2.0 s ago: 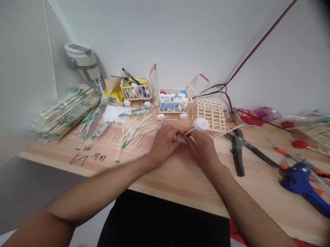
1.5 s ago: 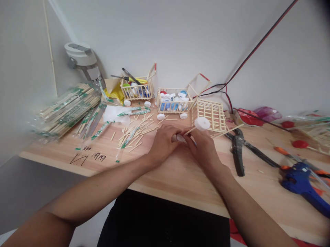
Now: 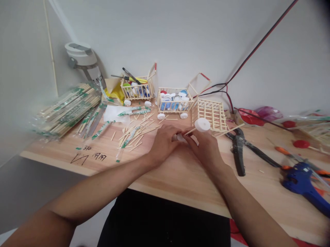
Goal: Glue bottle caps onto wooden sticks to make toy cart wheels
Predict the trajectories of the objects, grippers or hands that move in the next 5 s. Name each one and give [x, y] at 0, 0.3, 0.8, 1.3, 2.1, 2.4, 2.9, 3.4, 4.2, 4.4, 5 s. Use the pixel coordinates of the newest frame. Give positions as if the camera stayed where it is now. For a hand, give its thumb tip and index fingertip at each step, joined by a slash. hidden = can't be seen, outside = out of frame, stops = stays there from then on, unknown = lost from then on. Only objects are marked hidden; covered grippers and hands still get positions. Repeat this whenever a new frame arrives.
left hand: [185, 140]/[185, 135] [185, 140]/[186, 134] [186, 141]/[185, 137] [185, 140]/[185, 137] [186, 139]/[186, 136] [186, 140]/[186, 137] [188, 144]/[188, 132] [174, 130]/[176, 124] [183, 136]/[180, 130] [182, 136]/[180, 130] [167, 119]/[169, 118]

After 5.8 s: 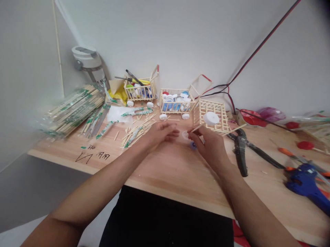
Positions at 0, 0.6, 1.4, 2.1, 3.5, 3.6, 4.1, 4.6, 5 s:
wooden stick axle with white bottle cap wheels: [198, 127] [193, 130] [192, 130] [193, 129] [195, 128] [195, 129] [194, 129] stops
left hand: [179, 126]/[178, 125] [188, 142]/[189, 139] [188, 143]/[190, 138] [187, 141]/[190, 137] [187, 139]/[190, 133] stops

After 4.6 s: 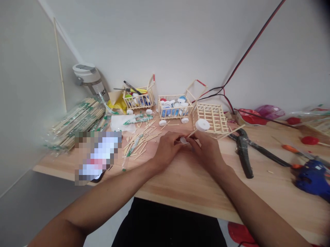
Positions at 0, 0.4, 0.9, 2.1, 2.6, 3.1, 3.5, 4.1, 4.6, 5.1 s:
wooden stick axle with white bottle cap wheels: [193, 133] [192, 133] [193, 133] [190, 135] [189, 136] [187, 136] [187, 136] [187, 138] [194, 134] [194, 132]
left hand: [186, 144]/[190, 137] [187, 144]/[189, 138] [188, 144]/[189, 136] [186, 144]/[187, 137] [184, 145]/[186, 138] [185, 146]/[184, 140] [185, 146]/[184, 141] [185, 145]/[183, 142] [189, 143]/[187, 136] [189, 142]/[189, 135]

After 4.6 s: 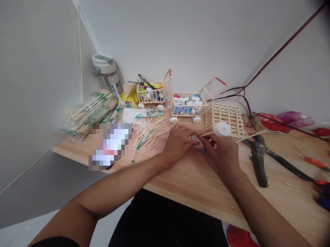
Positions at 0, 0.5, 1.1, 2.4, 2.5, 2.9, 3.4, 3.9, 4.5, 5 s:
wooden stick axle with white bottle cap wheels: [208, 134] [208, 131] [209, 131] [215, 130] [216, 130] [220, 129] [222, 129] [221, 130] [218, 131] [241, 121]
left hand: [201, 142]/[199, 136] [202, 141]/[203, 135] [199, 143]/[202, 137] [194, 138]/[198, 132] [195, 137]/[198, 132] [192, 132]/[197, 133] [194, 137]/[193, 133] [193, 133]/[197, 134] [195, 134]/[199, 141] [197, 142]/[198, 137]
right hand: [201, 137]/[200, 139] [201, 137]/[199, 139] [201, 138]/[201, 141] [205, 136]/[206, 139] [206, 135]/[207, 139] [207, 135]/[208, 138] [209, 134]/[208, 136] [208, 135]/[208, 138] [206, 136]/[207, 141] [220, 130]/[219, 131]

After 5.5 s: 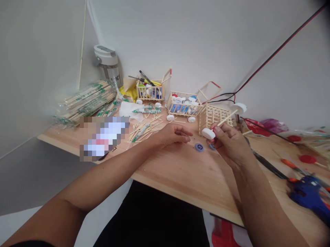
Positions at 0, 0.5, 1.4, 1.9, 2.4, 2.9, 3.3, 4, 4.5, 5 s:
wooden stick axle with white bottle cap wheels: [225, 120] [224, 122] [216, 126] [221, 126] [215, 127] [213, 128] [215, 126] [223, 119] [224, 119] [219, 120]
left hand: [193, 141]/[194, 136] [192, 135]/[195, 131] [193, 142]/[201, 135] [197, 121]/[202, 130] [197, 125]/[203, 131] [198, 129]/[200, 130] [196, 128]/[199, 128] [205, 136]/[202, 134] [202, 133]/[201, 135] [201, 135]/[200, 136]
right hand: [213, 127]/[211, 130] [209, 128]/[208, 132] [203, 132]/[204, 137] [207, 130]/[207, 135] [204, 131]/[203, 135] [202, 132]/[202, 135] [204, 130]/[203, 135] [211, 125]/[208, 129] [213, 124]/[210, 129] [207, 125]/[205, 131]

